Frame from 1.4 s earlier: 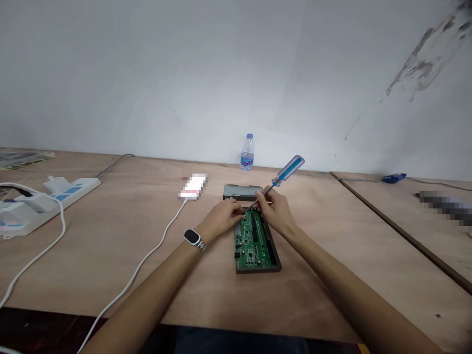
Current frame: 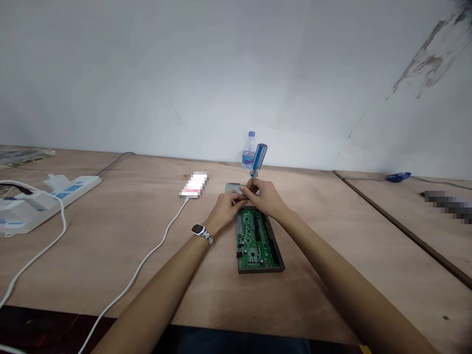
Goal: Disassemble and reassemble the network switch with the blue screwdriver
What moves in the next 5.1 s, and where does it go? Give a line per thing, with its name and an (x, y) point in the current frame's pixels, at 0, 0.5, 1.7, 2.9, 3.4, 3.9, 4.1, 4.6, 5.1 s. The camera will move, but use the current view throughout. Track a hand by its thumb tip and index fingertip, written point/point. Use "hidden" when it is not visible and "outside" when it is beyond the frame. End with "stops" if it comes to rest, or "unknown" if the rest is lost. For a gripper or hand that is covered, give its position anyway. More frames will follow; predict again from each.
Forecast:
right hand: (243, 188)/(247, 193) (244, 189)/(242, 190) (245, 184)/(243, 185) (244, 184)/(249, 185) (244, 185)/(248, 188) (247, 178)/(247, 177) (247, 178)/(244, 176) (247, 179)/(247, 176) (243, 178)/(251, 176)

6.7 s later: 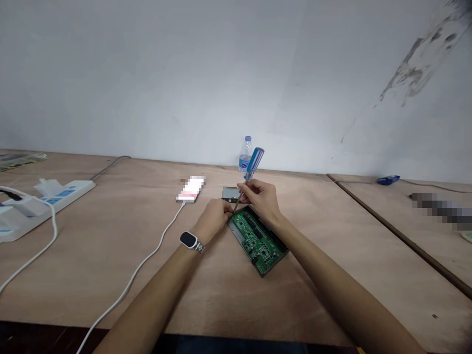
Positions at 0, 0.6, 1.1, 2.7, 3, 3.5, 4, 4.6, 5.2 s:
blue-handled screwdriver: (249, 175) (284, 189) (281, 188) (273, 180) (266, 179) (266, 183) (258, 185) (276, 190) (279, 193)
network switch base with green circuit board: (257, 240) (255, 239) (251, 244) (257, 242) (253, 243) (252, 243) (249, 242) stops
left hand: (233, 213)/(235, 217) (264, 231)/(267, 225) (268, 236)/(264, 229) (236, 214)/(242, 216) (236, 213)/(238, 211) (278, 250)/(277, 246) (270, 250)/(274, 246) (230, 202)/(232, 202) (231, 202)/(231, 204)
right hand: (240, 181)/(242, 188) (271, 188)/(270, 192) (267, 187)/(265, 191) (262, 181)/(255, 188) (256, 181)/(251, 187) (255, 184)/(247, 192) (247, 185)/(241, 194) (264, 187)/(256, 195) (267, 190)/(260, 195)

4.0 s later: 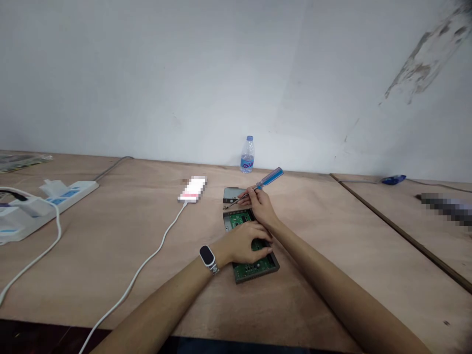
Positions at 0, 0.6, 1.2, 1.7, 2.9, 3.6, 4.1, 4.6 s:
blue-handled screwdriver: (260, 186) (277, 191) (281, 194) (281, 196) (281, 196) (280, 192) (282, 187) (264, 180)
left hand: (272, 252)/(276, 248) (231, 203)/(234, 203) (232, 203)/(232, 206) (232, 209)/(233, 204) (234, 210)/(234, 206) (234, 211)/(237, 205) (244, 210)/(244, 202) (236, 210)/(236, 213)
right hand: (248, 186)/(242, 195) (265, 188)/(257, 196) (269, 191)/(261, 197) (269, 193)/(262, 200) (269, 194)/(264, 199) (265, 192)/(260, 197) (267, 188)/(262, 195) (253, 185)/(253, 194)

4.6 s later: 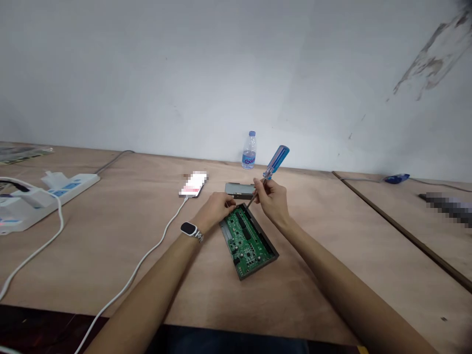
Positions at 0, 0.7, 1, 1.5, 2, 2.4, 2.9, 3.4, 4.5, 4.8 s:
blue-handled screwdriver: (268, 175) (249, 173) (248, 173) (248, 170) (250, 170) (251, 172) (247, 172) (246, 172) (249, 173) (251, 174)
left hand: (238, 206)/(238, 209) (245, 201)/(245, 202) (245, 202)/(245, 203) (244, 203)/(246, 203) (251, 198)/(244, 199) (248, 198)/(250, 202) (249, 197)/(244, 197) (248, 198)/(249, 192) (246, 198)/(251, 199) (247, 199)/(252, 197)
right hand: (256, 180)/(255, 190) (240, 179)/(244, 190) (239, 179)/(244, 190) (242, 184)/(238, 183) (241, 182)/(247, 187) (244, 185)/(238, 182) (239, 183)/(249, 188) (242, 186)/(241, 185) (239, 185)/(244, 186) (245, 178)/(248, 181)

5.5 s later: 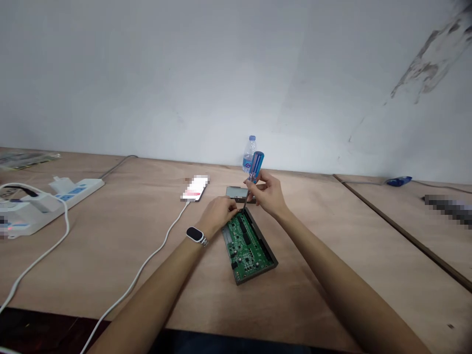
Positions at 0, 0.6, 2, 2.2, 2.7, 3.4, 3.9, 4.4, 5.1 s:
blue-handled screwdriver: (253, 178) (251, 179) (265, 171) (289, 180) (298, 186) (272, 183) (272, 184) (288, 195) (289, 196)
left hand: (239, 209)/(236, 213) (236, 209)/(234, 214) (232, 212)/(230, 217) (233, 215)/(226, 216) (249, 225)/(239, 225) (258, 234)/(243, 238) (255, 234)/(241, 238) (239, 213)/(239, 208) (239, 212)/(241, 213)
right hand: (245, 181)/(253, 184) (245, 183)/(255, 188) (256, 179)/(257, 184) (279, 183)/(277, 188) (280, 192)/(286, 193) (256, 186)/(257, 190) (255, 186)/(257, 189) (271, 193)/(273, 198) (272, 194)/(272, 199)

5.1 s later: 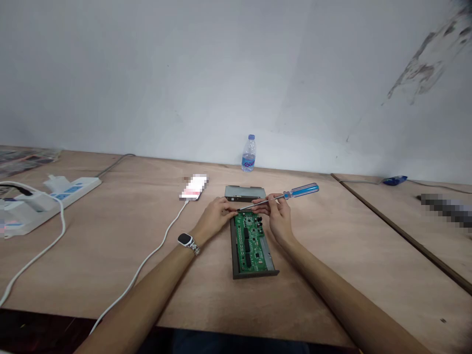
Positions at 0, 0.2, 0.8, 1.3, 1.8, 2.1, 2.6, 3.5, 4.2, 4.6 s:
blue-handled screwdriver: (288, 195) (287, 195) (287, 193) (285, 193) (284, 193) (284, 191) (281, 190) (279, 190) (288, 190) (274, 180)
left hand: (238, 211)/(239, 212) (238, 211)/(239, 212) (238, 212)/(238, 214) (237, 212)/(237, 214) (237, 212)/(237, 215) (239, 212)/(239, 215) (238, 211)/(242, 211) (236, 211)/(238, 215) (218, 184)/(213, 174) (246, 199)/(249, 201)
right hand: (271, 193)/(271, 198) (270, 194)/(270, 198) (269, 193)/(268, 198) (268, 193)/(267, 198) (268, 192)/(266, 198) (266, 191)/(265, 197) (262, 191)/(260, 198) (260, 193)/(258, 201) (271, 190)/(269, 198) (258, 186)/(257, 193)

